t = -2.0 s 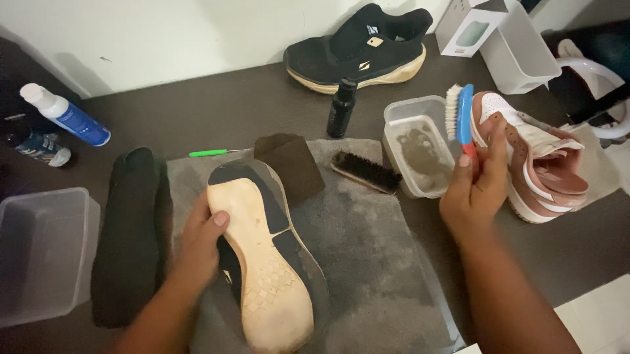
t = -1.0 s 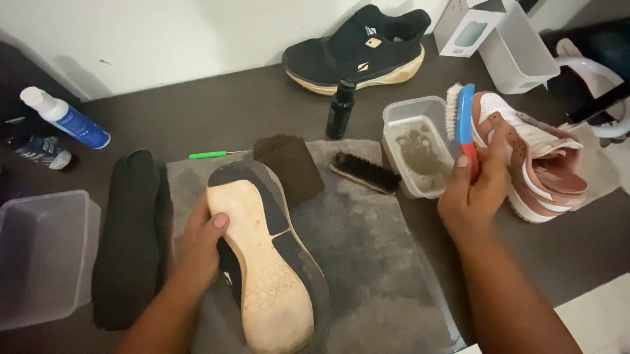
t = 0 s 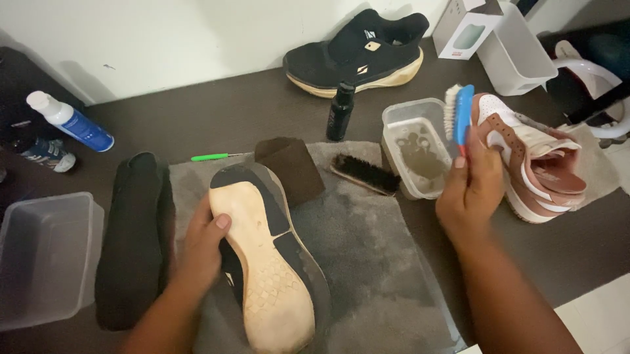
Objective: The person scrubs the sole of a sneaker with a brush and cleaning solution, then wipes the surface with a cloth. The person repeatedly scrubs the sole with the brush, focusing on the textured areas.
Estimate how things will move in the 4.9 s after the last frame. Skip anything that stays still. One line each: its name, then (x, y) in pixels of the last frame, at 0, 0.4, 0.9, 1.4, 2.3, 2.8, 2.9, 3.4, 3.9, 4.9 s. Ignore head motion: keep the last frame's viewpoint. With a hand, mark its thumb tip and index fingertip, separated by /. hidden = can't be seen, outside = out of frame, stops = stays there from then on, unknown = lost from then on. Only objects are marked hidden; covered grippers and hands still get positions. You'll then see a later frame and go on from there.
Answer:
blue and red scrub brush: (462, 133) (465, 133) (461, 134) (457, 134) (474, 132) (466, 136) (471, 136) (449, 139) (468, 137) (477, 136)
right hand: (463, 160)/(472, 130) (469, 164)/(475, 134) (467, 161)/(472, 131) (466, 159)/(471, 128) (475, 160)/(526, 130) (472, 159)/(497, 125) (474, 160)/(512, 126) (461, 159)/(462, 138) (475, 159)/(514, 126) (488, 161)/(495, 137)

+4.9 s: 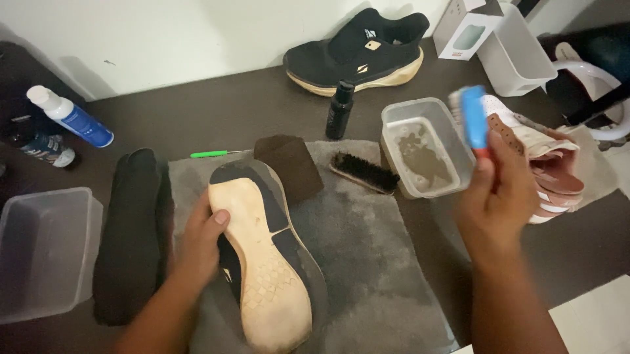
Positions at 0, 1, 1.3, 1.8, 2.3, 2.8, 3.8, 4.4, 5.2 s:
black sneaker with cream sole: (265, 255) (261, 258) (264, 280) (257, 291) (256, 288) (260, 281) (256, 278) (254, 283) (251, 288)
blue and red scrub brush: (476, 136) (480, 143) (436, 154) (320, 245) (292, 260) (305, 208) (299, 250) (287, 291) (286, 306)
left hand: (227, 215)/(229, 188) (222, 211)/(235, 188) (244, 224)/(253, 189) (261, 229)/(264, 189) (268, 232)/(265, 187) (267, 237)/(265, 193) (257, 242)/(265, 197) (261, 238)/(259, 191) (260, 238)/(259, 192)
right hand: (487, 161)/(494, 137) (493, 167)/(499, 136) (448, 177)/(455, 157) (316, 219)/(340, 222) (273, 233)/(304, 228) (293, 175)/(317, 185) (280, 224)/(313, 222) (266, 265)/(289, 263) (259, 289)/(279, 280)

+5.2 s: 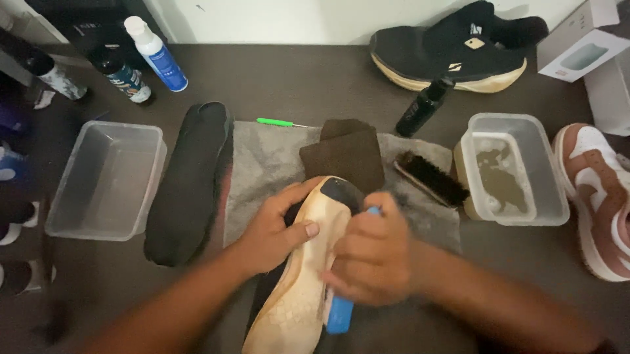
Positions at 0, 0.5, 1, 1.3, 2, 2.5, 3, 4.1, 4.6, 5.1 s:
blue and red scrub brush: (342, 301) (376, 215) (362, 239) (381, 205) (368, 234) (369, 219) (333, 297) (356, 274) (355, 275) (388, 197)
left hand: (324, 223)/(326, 175) (323, 223)/(327, 175) (322, 224)/(329, 174) (323, 228)/(327, 178) (322, 227)/(325, 179) (325, 228)/(329, 178) (324, 228)/(330, 180) (310, 228)/(329, 183) (312, 229)/(326, 185) (316, 229)/(329, 179)
right hand: (318, 276)/(337, 272) (374, 182)/(385, 195) (330, 235)/(351, 242) (377, 168)/(393, 182) (367, 200)/(382, 211) (367, 183)/(392, 198) (314, 268)/(331, 264) (350, 242)/(362, 237) (340, 237)/(380, 243) (386, 156)/(404, 176)

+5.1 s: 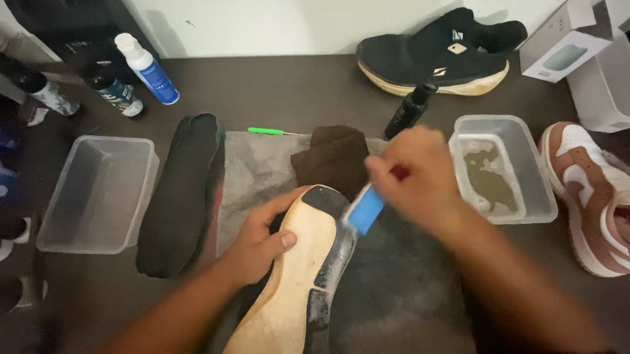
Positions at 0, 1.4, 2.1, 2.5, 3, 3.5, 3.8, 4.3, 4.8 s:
black sneaker with cream sole: (293, 273) (287, 275) (285, 280) (280, 282) (278, 286) (281, 289) (277, 286) (280, 286) (288, 286)
blue and red scrub brush: (373, 201) (325, 321) (335, 279) (326, 284) (310, 337) (334, 269) (313, 324) (330, 294) (350, 225)
right hand: (368, 161)/(388, 179) (296, 288)/(332, 289) (357, 231)/(369, 248) (322, 236)/(360, 246) (280, 307)/(314, 304) (319, 237)/(361, 236) (285, 290)/(312, 288) (312, 252)/(352, 262) (331, 193)/(367, 201)

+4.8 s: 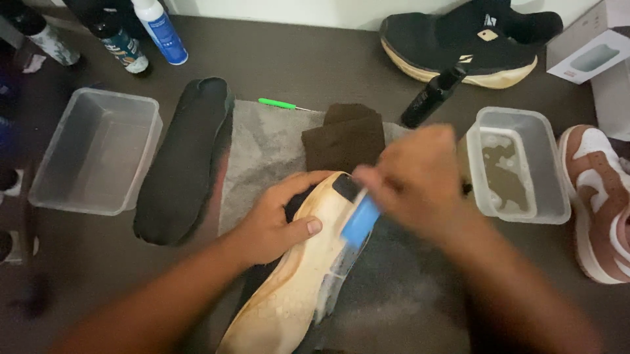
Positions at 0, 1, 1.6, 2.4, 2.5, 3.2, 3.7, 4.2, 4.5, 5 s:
blue and red scrub brush: (367, 210) (332, 273) (345, 251) (336, 277) (379, 191) (338, 283) (373, 212) (389, 195) (368, 233) (385, 199)
left hand: (320, 222)/(333, 175) (323, 220)/(336, 176) (317, 225)/(333, 177) (317, 222)/(330, 175) (320, 224)/(338, 176) (320, 227)/(334, 178) (316, 228)/(335, 180) (310, 225)/(336, 179) (308, 225)/(334, 179) (304, 220)/(330, 175)
right hand: (352, 174)/(386, 187) (316, 218)/(362, 242) (338, 218)/(372, 217) (323, 237)/(364, 242) (375, 148)/(401, 167) (327, 250)/(320, 255) (368, 160)/(410, 188) (387, 148)/(417, 175) (356, 184)/(394, 200) (388, 154)/(413, 174)

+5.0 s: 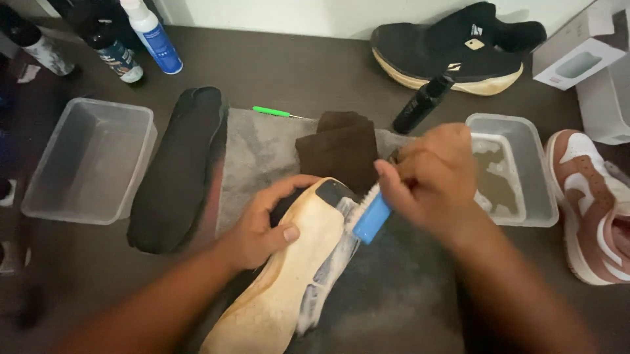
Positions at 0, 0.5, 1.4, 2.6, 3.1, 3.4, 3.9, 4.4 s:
blue and red scrub brush: (378, 206) (352, 246) (320, 306) (331, 257) (313, 305) (365, 207) (345, 268) (358, 250)
left hand: (298, 227)/(324, 182) (296, 226)/(316, 182) (294, 219)/(310, 177) (303, 224)/(316, 179) (305, 226)/(320, 180) (309, 257)/(330, 179) (316, 257)/(329, 178) (316, 258)/(328, 179)
right hand: (380, 161)/(404, 180) (352, 203)/(384, 215) (327, 276)/(311, 285) (331, 222)/(353, 227) (294, 267)/(321, 271) (355, 170)/(387, 187) (322, 225)/(349, 237) (337, 206)/(366, 224)

